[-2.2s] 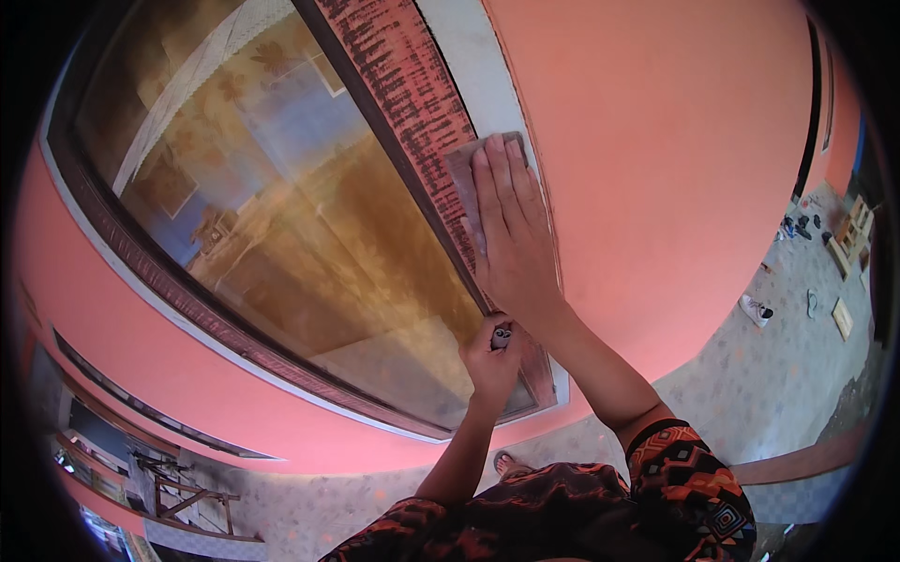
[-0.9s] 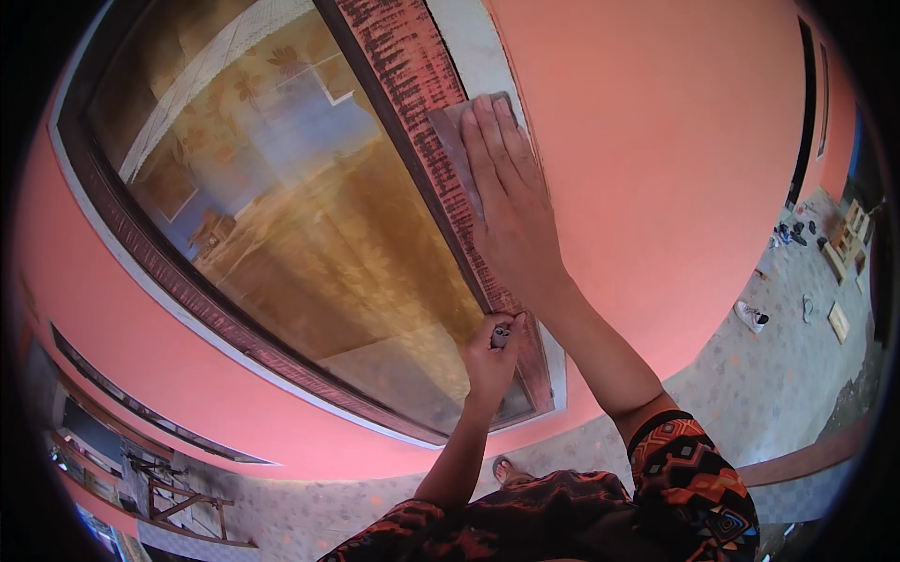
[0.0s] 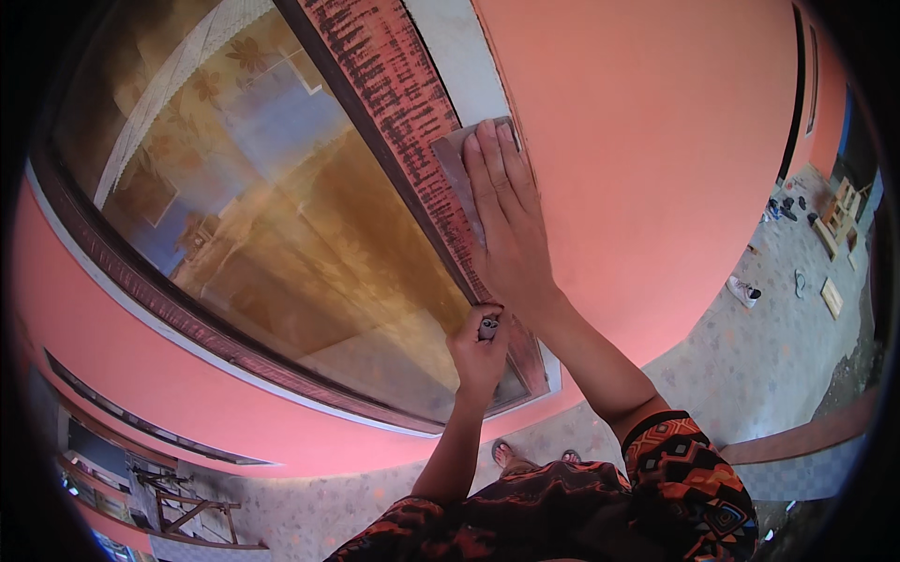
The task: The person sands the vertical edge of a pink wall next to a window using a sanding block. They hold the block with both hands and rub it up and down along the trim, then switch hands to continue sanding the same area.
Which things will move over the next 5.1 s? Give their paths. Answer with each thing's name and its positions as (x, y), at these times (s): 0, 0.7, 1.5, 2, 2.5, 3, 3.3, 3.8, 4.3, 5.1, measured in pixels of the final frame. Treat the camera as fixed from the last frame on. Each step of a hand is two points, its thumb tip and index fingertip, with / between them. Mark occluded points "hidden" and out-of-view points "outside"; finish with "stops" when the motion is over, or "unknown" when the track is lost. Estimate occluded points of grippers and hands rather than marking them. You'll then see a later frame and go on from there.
folded sandpaper sheet: (471, 169) (510, 226) (511, 243) (512, 233) (492, 184) (484, 179) (497, 222) (480, 192) (484, 187) (476, 185)
right hand: (479, 210)/(474, 146) (512, 255)/(513, 201) (500, 260)/(510, 210) (506, 258)/(513, 209) (487, 221)/(498, 159) (493, 216)/(486, 153) (507, 257)/(500, 199) (481, 232)/(486, 174) (476, 222)/(487, 158) (475, 232)/(488, 169)

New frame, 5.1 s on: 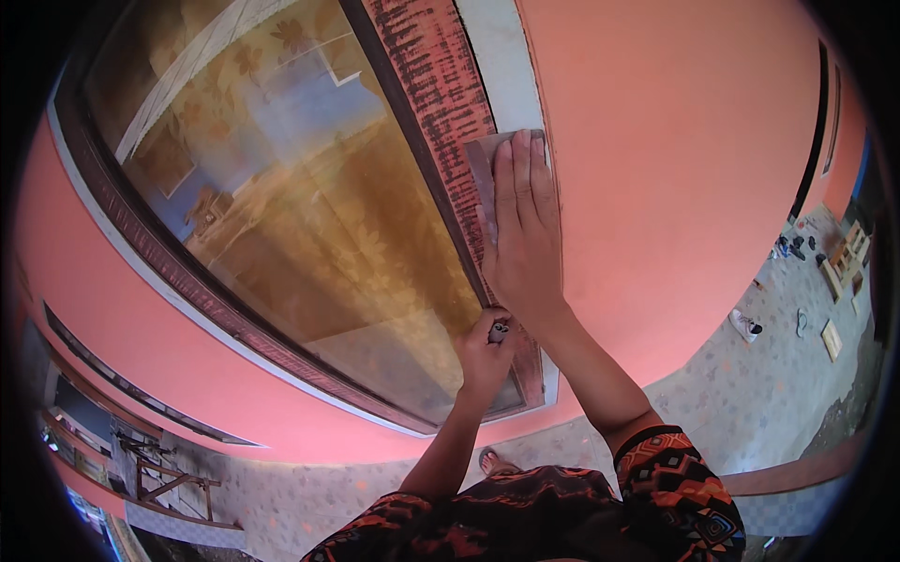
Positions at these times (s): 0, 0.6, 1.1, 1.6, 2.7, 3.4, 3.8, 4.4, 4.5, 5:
folded sandpaper sheet: (499, 174) (521, 222) (525, 229) (519, 216) (511, 172) (522, 232) (525, 248) (526, 214) (524, 202) (526, 211)
rolled-up sandpaper: (498, 330) (502, 322) (503, 331) (544, 375) hidden hidden (433, 310) (458, 287) (476, 299) (475, 299)
left hand: (515, 323)/(507, 312) (516, 314)/(510, 308) (523, 320)/(517, 312) (558, 359)/(558, 350) (465, 494)/(458, 495) (480, 441)/(476, 447) (469, 284)/(467, 300) (488, 252)/(484, 275) (499, 263)/(494, 283) (503, 265)/(499, 287)
right hand: (493, 221)/(513, 160) (517, 247)/(522, 192) (524, 253)/(528, 199) (518, 243)/(516, 188) (518, 218)/(517, 153) (527, 257)/(525, 201) (526, 264)/(526, 212) (531, 247)/(535, 192) (526, 236)/(527, 180) (528, 240)/(528, 189)

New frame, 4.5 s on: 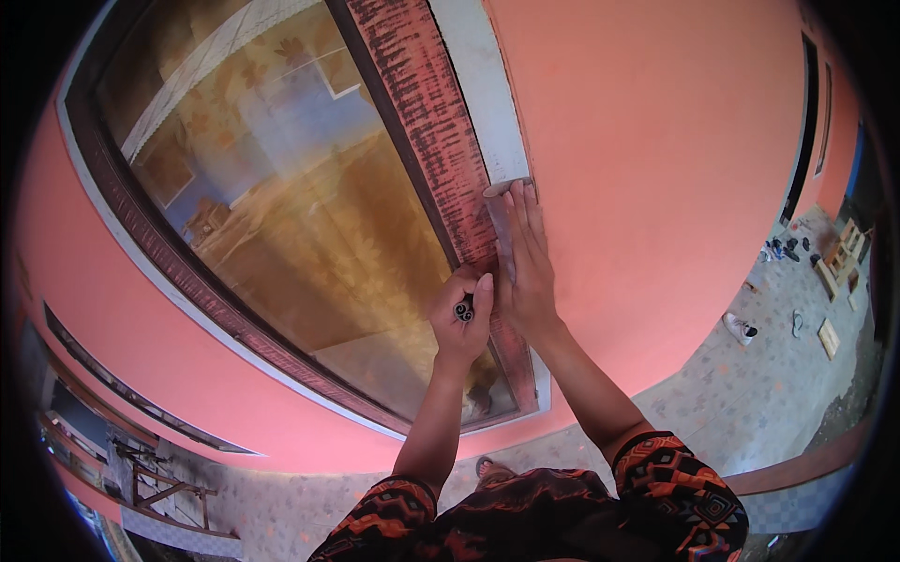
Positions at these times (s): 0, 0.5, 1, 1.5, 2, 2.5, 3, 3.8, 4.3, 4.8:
folded sandpaper sheet: (506, 219) (509, 227) (509, 240) (503, 226) (489, 194) (492, 199) (502, 208) (487, 179) (497, 196) (490, 179)
right hand: (509, 251)/(508, 200) (512, 254)/(510, 207) (507, 257)/(513, 207) (498, 252)/(506, 199) (496, 235)/(500, 179) (501, 234)/(501, 181) (501, 239)/(508, 183) (496, 221)/(492, 164) (497, 219)/(499, 163) (490, 203)/(495, 144)

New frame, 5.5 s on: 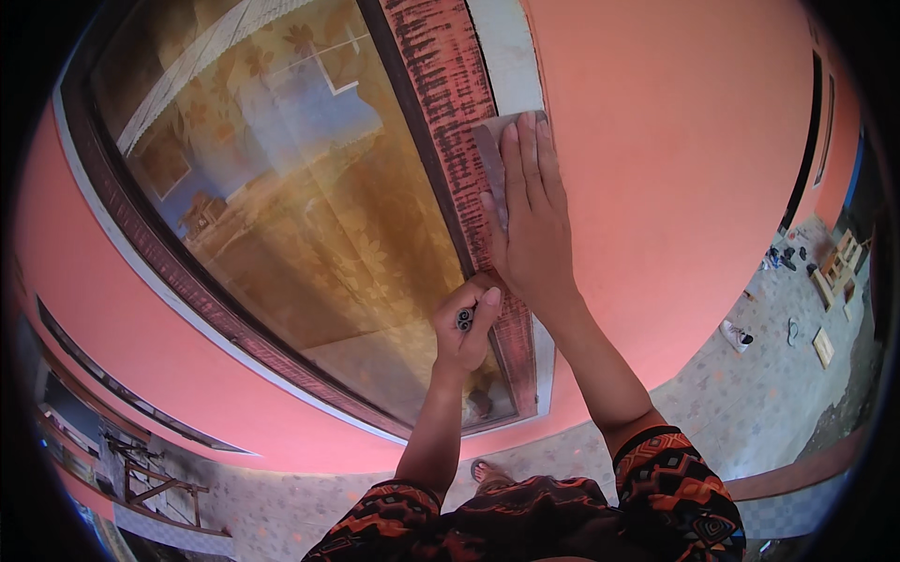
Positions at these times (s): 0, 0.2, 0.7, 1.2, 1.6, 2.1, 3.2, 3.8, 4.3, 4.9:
folded sandpaper sheet: (503, 157) (509, 165) (496, 161) (502, 164) (508, 187) (502, 187) (522, 228) (515, 203) (521, 232) (517, 236)
rolled-up sandpaper: (465, 319) (470, 317) (468, 318) (467, 320) (469, 322) (468, 326) (582, 434) (632, 431) (635, 405) (502, 354)
left hand: (493, 290)/(490, 312) (499, 290)/(495, 312) (496, 289)/(494, 311) (492, 288)/(494, 312) (495, 293)/(494, 314) (491, 292)/(491, 316) (585, 518)/(635, 544) (623, 521)/outside (639, 482)/(665, 521) (532, 314)/(531, 320)
right hand: (491, 188)/(513, 124) (497, 191)/(517, 127) (492, 196)/(508, 132) (503, 206)/(514, 144) (506, 226)/(519, 167) (500, 227)/(512, 164) (518, 250)/(524, 199) (514, 235)/(523, 178) (520, 255)/(522, 204) (516, 264)/(519, 206)

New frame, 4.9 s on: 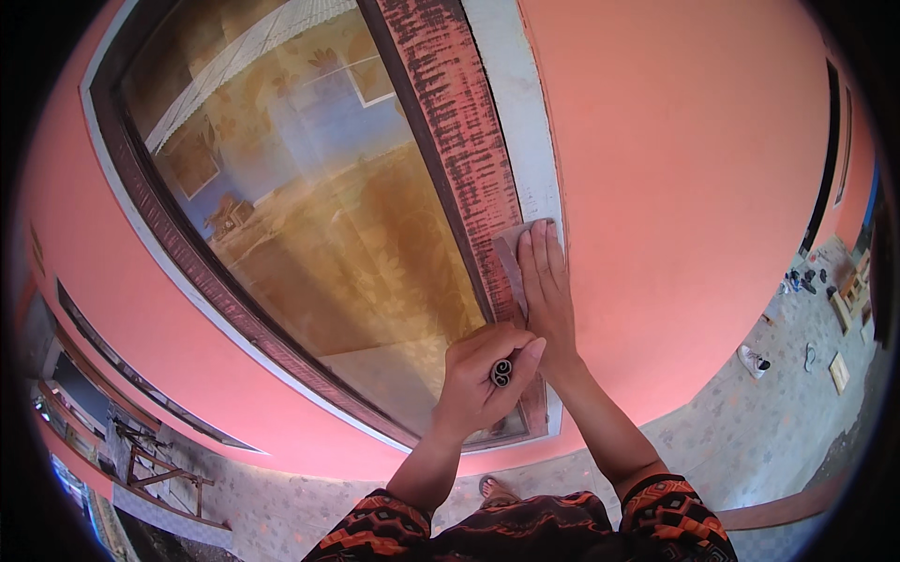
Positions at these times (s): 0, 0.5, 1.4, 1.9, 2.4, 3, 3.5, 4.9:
folded sandpaper sheet: (522, 259) (517, 223) (506, 215) (522, 257) (525, 260) (523, 233) (528, 259) (516, 234)
rolled-up sandpaper: (501, 372) (479, 327) stops
left hand: (530, 336)/(530, 341) (501, 311)/(496, 322) (498, 317)/(495, 330) (502, 316)/(499, 330) stops
right hand: (521, 285)/(524, 230) (521, 258)/(523, 199) (516, 261)/(515, 199) (527, 283)/(530, 227) (525, 287)/(533, 231) (531, 275)/(531, 213) (537, 287)/(534, 231) (519, 271)/(523, 210)

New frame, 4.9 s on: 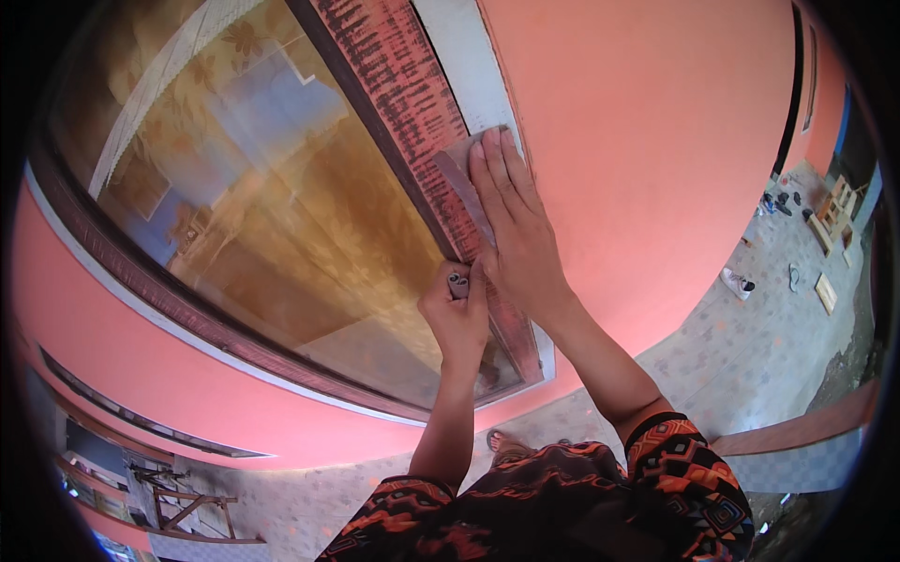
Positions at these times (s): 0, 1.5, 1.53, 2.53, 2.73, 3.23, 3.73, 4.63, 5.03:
folded sandpaper sheet: (474, 174) (481, 199) (488, 209) (488, 193) (465, 146) (478, 173) (489, 198) stops
right hand: (484, 214)/(478, 147) (491, 236)/(484, 173) (498, 245)/(493, 186) (499, 222)/(491, 164) (482, 184)/(466, 117) unknown

